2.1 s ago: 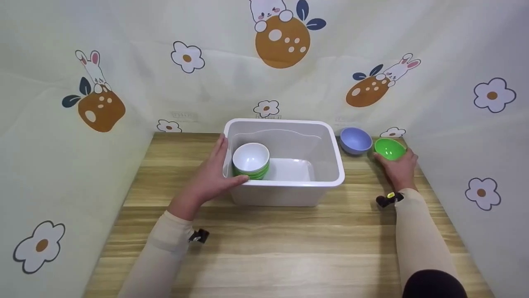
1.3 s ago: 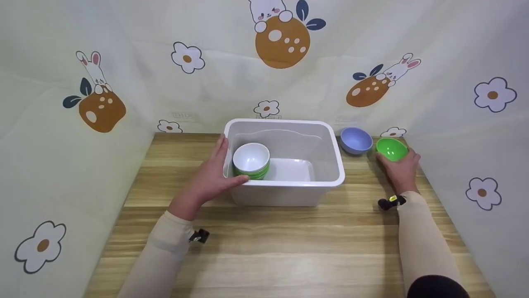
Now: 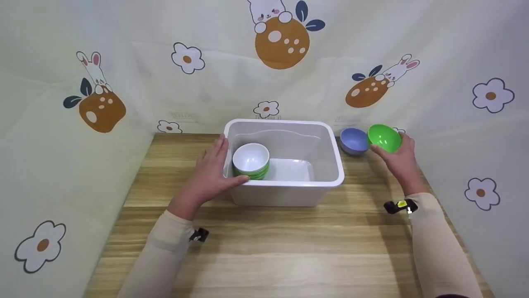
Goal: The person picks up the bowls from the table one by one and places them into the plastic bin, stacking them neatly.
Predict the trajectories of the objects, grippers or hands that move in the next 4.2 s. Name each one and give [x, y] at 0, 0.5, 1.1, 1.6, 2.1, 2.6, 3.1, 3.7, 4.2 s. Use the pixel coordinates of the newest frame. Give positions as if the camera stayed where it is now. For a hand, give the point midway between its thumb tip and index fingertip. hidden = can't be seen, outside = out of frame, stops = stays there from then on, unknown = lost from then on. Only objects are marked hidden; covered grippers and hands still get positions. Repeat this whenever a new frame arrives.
green plastic bowl: [384, 138] [373, 130] [351, 126] [334, 126] [318, 127] [304, 130] [289, 130] [275, 129] [264, 130]
right hand: [382, 140] [372, 131] [349, 128] [332, 127] [317, 129] [302, 133] [288, 134] [274, 132] [262, 132]

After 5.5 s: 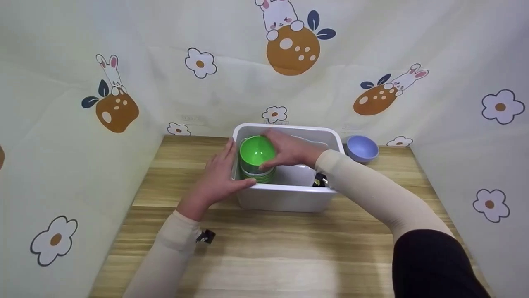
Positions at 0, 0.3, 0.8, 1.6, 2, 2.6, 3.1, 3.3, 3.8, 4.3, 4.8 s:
right hand: [254, 156] [255, 160] [254, 163] [255, 163] [265, 154] [298, 142] [343, 148] [353, 155] [358, 166] [363, 163] [364, 155]

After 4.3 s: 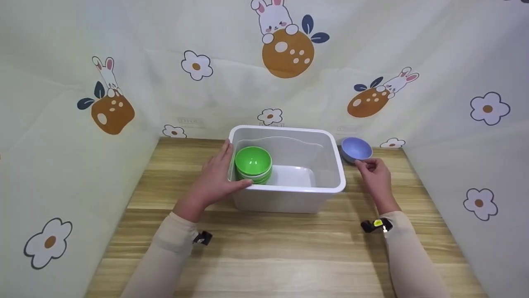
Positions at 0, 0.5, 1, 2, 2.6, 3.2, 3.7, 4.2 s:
right hand: [358, 164] [358, 156] [357, 152] [354, 151] [356, 153] [359, 152] [359, 150] [362, 146]

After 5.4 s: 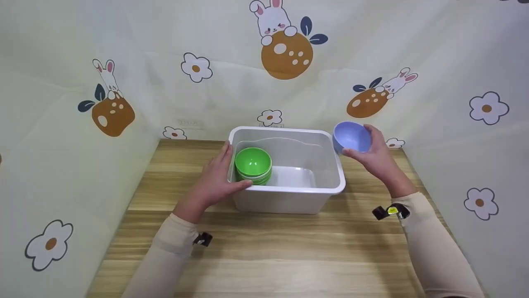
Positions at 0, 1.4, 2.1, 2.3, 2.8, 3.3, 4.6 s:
blue plastic bowl: [351, 138] [318, 138] [299, 140] [294, 142] [283, 140] [272, 141] [256, 150]
right hand: [352, 139] [318, 141] [298, 145] [293, 145] [283, 143] [272, 144] [256, 152]

